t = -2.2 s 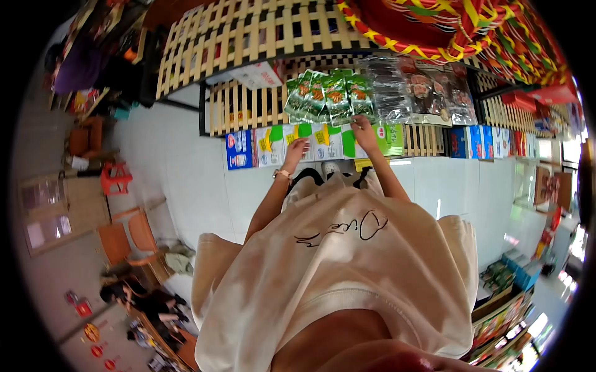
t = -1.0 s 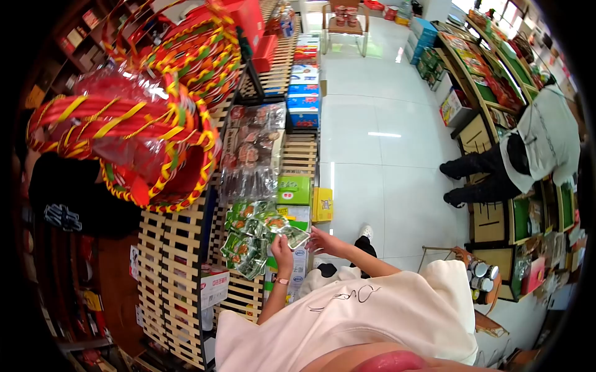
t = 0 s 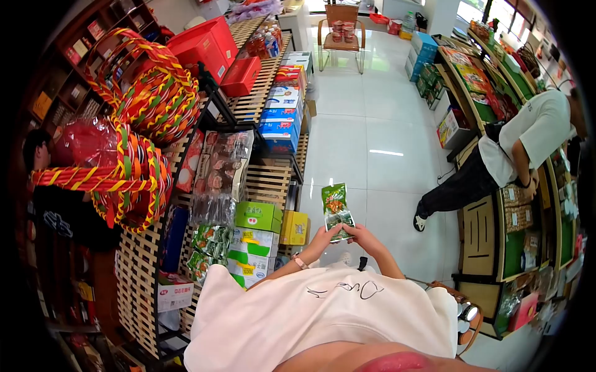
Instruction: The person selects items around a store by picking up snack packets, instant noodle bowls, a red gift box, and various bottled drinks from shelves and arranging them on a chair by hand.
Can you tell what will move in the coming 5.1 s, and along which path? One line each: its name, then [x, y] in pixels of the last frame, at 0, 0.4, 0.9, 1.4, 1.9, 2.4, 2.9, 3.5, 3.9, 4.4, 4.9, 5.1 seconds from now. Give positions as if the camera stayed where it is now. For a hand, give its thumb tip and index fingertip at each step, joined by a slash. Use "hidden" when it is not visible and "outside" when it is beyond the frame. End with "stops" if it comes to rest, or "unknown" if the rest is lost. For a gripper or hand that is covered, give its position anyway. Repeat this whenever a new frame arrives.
green snack packet: [336, 211] [312, 225] [249, 261] [203, 264] [201, 257] [201, 257] hidden hidden hidden hidden hidden hidden
left hand: [338, 224]/[342, 228] [314, 240]/[318, 239] [253, 280]/[255, 275] [205, 269]/[203, 269] [204, 271]/[200, 275] [307, 203]/[309, 203] [322, 163]/[319, 165] [305, 125]/[306, 129] [315, 99]/[314, 102] [326, 60]/[327, 63] [316, 72]/[315, 74] [321, 59]/[319, 61]
right hand: [345, 225]/[343, 232] [319, 239]/[317, 247] [256, 273]/[258, 277] [239, 274]/[239, 274] [359, 252]/[358, 253] [363, 199]/[362, 201] [362, 126]/[357, 126] [375, 129]/[374, 132] [373, 114]/[373, 116] [371, 76]/[367, 76] [376, 75]/[374, 77] [370, 65]/[368, 67]

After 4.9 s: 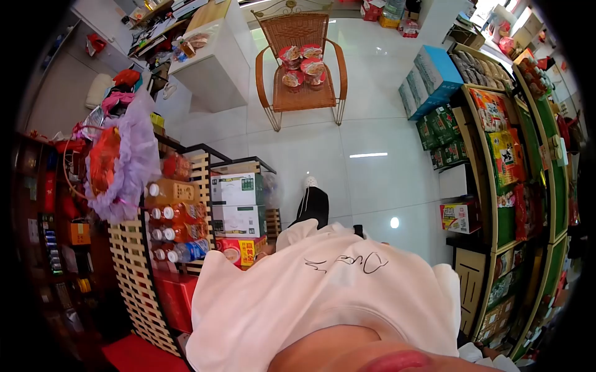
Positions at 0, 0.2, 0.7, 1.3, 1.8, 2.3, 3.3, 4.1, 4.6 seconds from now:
red instant noodle bowl: [313, 67] [313, 67] [313, 67] [313, 67] [309, 69] [303, 88] [302, 56] [306, 93] [304, 83]
left hand: [277, 245]/[275, 244] [277, 207]/[276, 207] [271, 156]/[272, 160] [284, 89]/[284, 93] [301, 69]/[299, 68] [295, 87]/[294, 91] [285, 53]/[286, 57] [287, 90]/[289, 95] [297, 76]/[296, 79]
right hand: [376, 243]/[372, 242] [367, 215]/[363, 215] [356, 155]/[350, 152] [342, 89]/[340, 90] [316, 67]/[319, 66] [308, 89]/[314, 91] [308, 45]/[317, 37] [314, 83]/[317, 88] [310, 78]/[315, 77]

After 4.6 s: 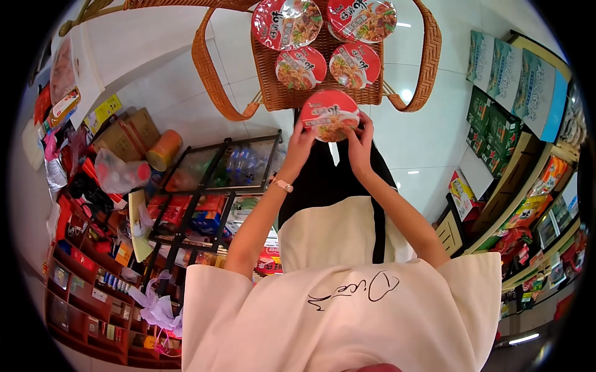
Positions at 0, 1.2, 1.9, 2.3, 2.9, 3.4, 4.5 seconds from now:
red instant noodle bowl: [330, 114] [297, 75] stops
left hand: [315, 126]/[311, 114] [340, 94]/[337, 86] [295, 142]/[298, 141] [290, 195]/[294, 189] [376, 240]/[376, 238] [398, 235]/[396, 231] [337, 269]/[338, 265]
right hand: [346, 128]/[358, 113] [375, 64]/[379, 59] [366, 120]/[367, 121] [373, 131]/[376, 126] [326, 201]/[329, 195] [329, 228]/[328, 221] [298, 248]/[301, 245]

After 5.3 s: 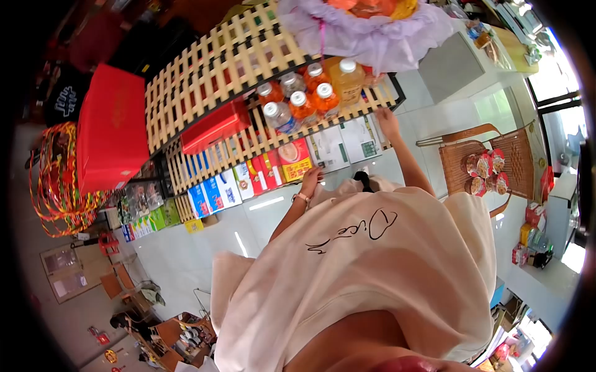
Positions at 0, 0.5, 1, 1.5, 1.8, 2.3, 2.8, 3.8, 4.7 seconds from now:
round clear container with red flower label: [372, 77] [375, 86] [376, 96] [378, 105] [380, 127] [422, 179] [475, 195] [486, 190] [486, 190]
left hand: [320, 167]/[322, 167] [370, 89]/[374, 94] [369, 88]/[375, 91] [373, 109]/[372, 113] [372, 127]/[374, 128] [421, 171]/[418, 178] [480, 188]/[469, 190] [486, 185]/[482, 183] [482, 151]/[480, 151]
right hand: [378, 111]/[378, 110] [373, 61]/[377, 59] [373, 65]/[377, 67] [377, 84]/[382, 89] [389, 105]/[391, 113] [440, 187]/[432, 186] [485, 202]/[476, 202] [493, 196]/[489, 197] [485, 200]/[484, 205]

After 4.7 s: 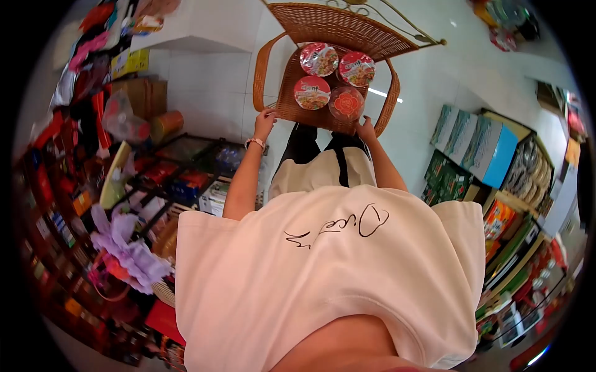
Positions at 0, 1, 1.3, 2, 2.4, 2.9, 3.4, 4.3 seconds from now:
left hand: [274, 112]/[276, 109] [317, 229]/[319, 226] [317, 254]/[319, 249] [317, 262]/[320, 259] [282, 295]/[282, 291] [305, 289]/[308, 286] [282, 312]/[282, 309] [277, 322]/[278, 319]
right hand: [353, 120]/[365, 114] [295, 156]/[300, 152] [267, 212]/[268, 206] [269, 214]/[269, 209] [246, 275]/[247, 271] [247, 279]/[239, 273] [245, 281]/[241, 275] [248, 306]/[249, 304]

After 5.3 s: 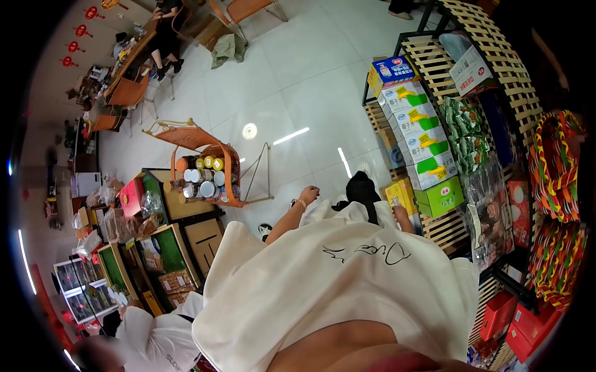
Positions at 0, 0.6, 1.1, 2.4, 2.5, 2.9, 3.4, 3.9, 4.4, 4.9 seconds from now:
red gift box: [523, 346] [523, 346] [523, 346] [523, 346] [523, 346] [523, 346] [523, 346] [523, 346] [528, 344] [533, 335]
left hand: [318, 189]/[319, 190] [325, 129]/[324, 131] [383, 119]/[383, 119] [387, 194]/[385, 193] [388, 202]/[385, 201] [398, 195]/[398, 193] [417, 272]/[414, 269] [435, 297]/[434, 296] [465, 345]/[464, 344] [473, 344]/[472, 343]
right hand: [391, 207]/[391, 210] [405, 161]/[403, 165] [410, 194]/[408, 196] [315, 211]/[314, 209] [313, 215]/[312, 213] [320, 229]/[319, 226] [353, 291]/[351, 288] [409, 343]/[411, 341] unknown

